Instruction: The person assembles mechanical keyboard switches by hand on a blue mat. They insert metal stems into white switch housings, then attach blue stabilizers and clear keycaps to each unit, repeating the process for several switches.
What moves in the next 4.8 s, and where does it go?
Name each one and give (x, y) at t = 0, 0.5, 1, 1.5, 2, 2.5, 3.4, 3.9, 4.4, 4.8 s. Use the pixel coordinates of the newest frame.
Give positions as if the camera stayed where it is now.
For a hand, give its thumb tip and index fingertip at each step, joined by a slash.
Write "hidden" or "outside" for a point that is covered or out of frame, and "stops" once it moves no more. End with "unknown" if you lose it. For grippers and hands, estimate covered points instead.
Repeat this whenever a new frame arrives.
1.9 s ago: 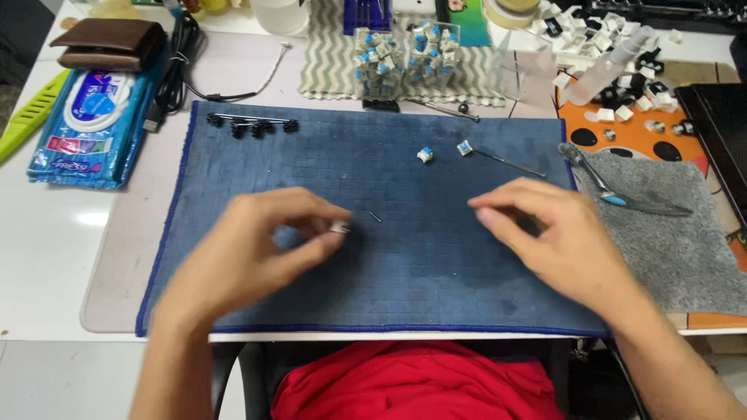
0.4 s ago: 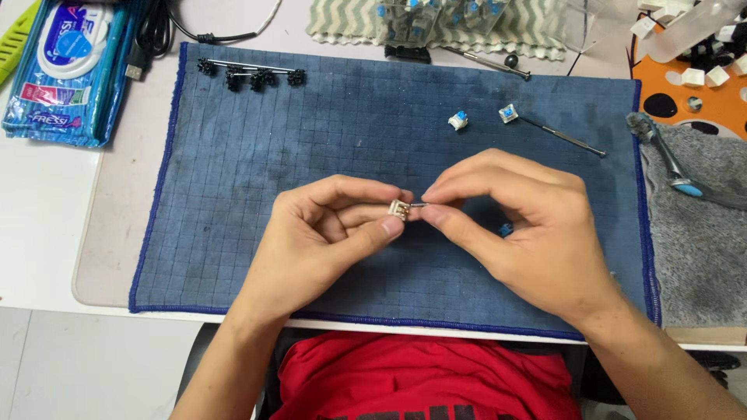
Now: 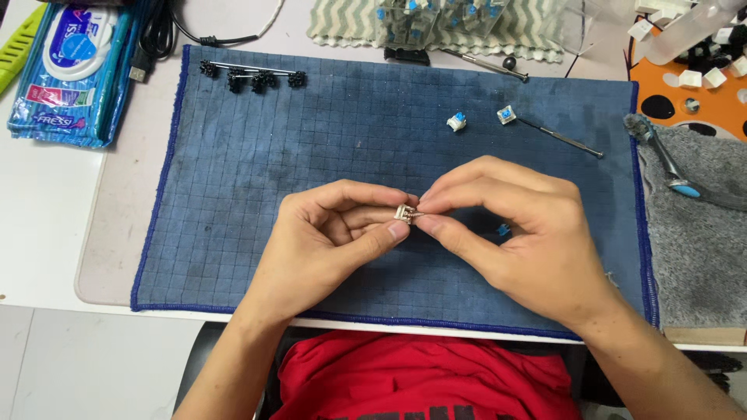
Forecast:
white switch bottom housing: (404, 215) (407, 216) (432, 215) (435, 225) (432, 223) (418, 213) (417, 208) stops
small metal spring: (416, 215) (426, 215) (436, 216) (438, 227) hidden hidden hidden hidden hidden hidden
blue switch stem: (503, 230) (503, 230) (503, 230) (503, 230) (503, 230) (503, 230) (513, 242) hidden hidden hidden
clear switch top housing: (612, 279) (606, 278) (602, 278) (600, 278) (475, 256) (469, 250) (469, 250) (469, 250) (472, 252) (475, 254)
left hand: (399, 233)/(405, 204) (403, 237)/(410, 205) (427, 229)/(440, 200) (426, 240)/(442, 210) (422, 231)/(439, 209) (406, 219)/(422, 197) (406, 216)/(420, 192) stops
right hand: (420, 219)/(422, 212) (419, 223)/(415, 217) (554, 227)/(533, 218) (606, 293)/(596, 273) (492, 277)/(455, 267) (506, 234)/(489, 210) (526, 251)/(549, 202) (483, 257)/(475, 232) (477, 261)/(450, 237) (492, 271)/(449, 263)

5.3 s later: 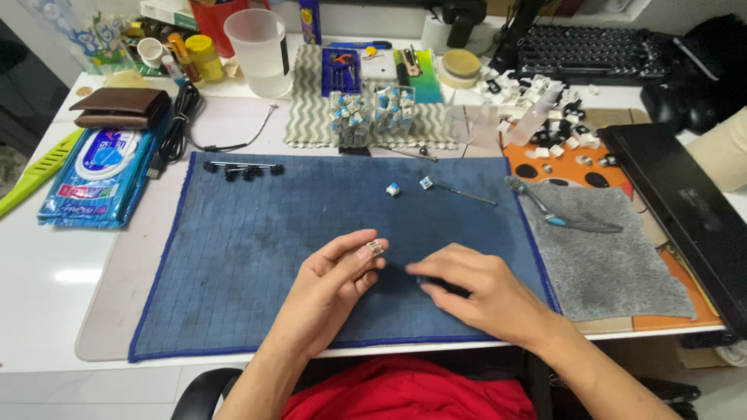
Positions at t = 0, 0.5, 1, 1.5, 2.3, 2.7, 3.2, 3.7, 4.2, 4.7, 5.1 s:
white switch bottom housing: (375, 247) (412, 272) (409, 268) (411, 266) (415, 269) (418, 270) (424, 287) (420, 267) (416, 247) (412, 228) (411, 217)
blue switch stem: (420, 280) (426, 259) (425, 269) (430, 271) (439, 280) (435, 286) hidden hidden hidden (422, 230) (421, 221)
clear switch top housing: (420, 280) (426, 261) (424, 276) (430, 279) (440, 288) (438, 295) (435, 307) (431, 285) (426, 264) (422, 244) (421, 239)
left hand: (368, 252)/(377, 236) (408, 279)/(413, 256) (403, 274)/(411, 252) (405, 274)/(411, 250) (415, 283)/(412, 252) (419, 286)/(414, 251) (418, 295)/(415, 264) (421, 306)/(423, 277) (426, 294)/(426, 260) (415, 236)/(392, 181) (411, 219)/(396, 173)
right hand: (425, 288)/(406, 269) (426, 269)/(428, 236) (420, 280)/(430, 245) (420, 284)/(426, 252) (425, 298)/(442, 264) (427, 295)/(439, 274) (428, 304)/(429, 279) (431, 316)/(426, 302) (434, 297)/(425, 273) (431, 247)/(428, 220) (430, 234)/(440, 211)

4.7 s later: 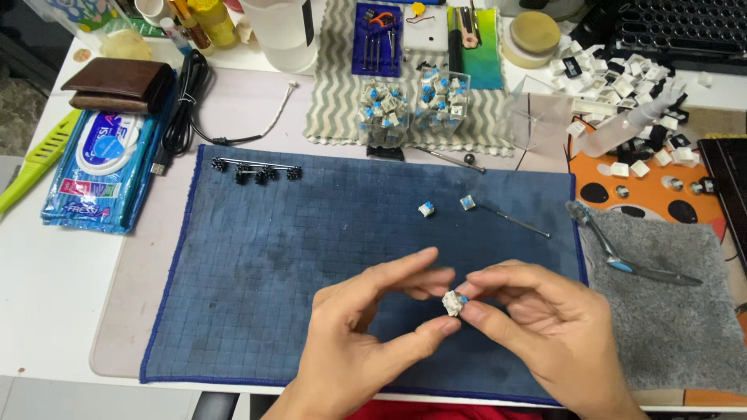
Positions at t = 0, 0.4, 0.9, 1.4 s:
white switch bottom housing: (452, 303) (452, 294) (461, 238) hidden
left hand: (456, 330)/(434, 253) (452, 305)/(440, 238) (456, 248)/(447, 193) (444, 179)/(449, 167)
right hand: (471, 315)/(471, 283) (472, 308)/(491, 288) (464, 252)/(458, 233) (468, 178)/(457, 163)

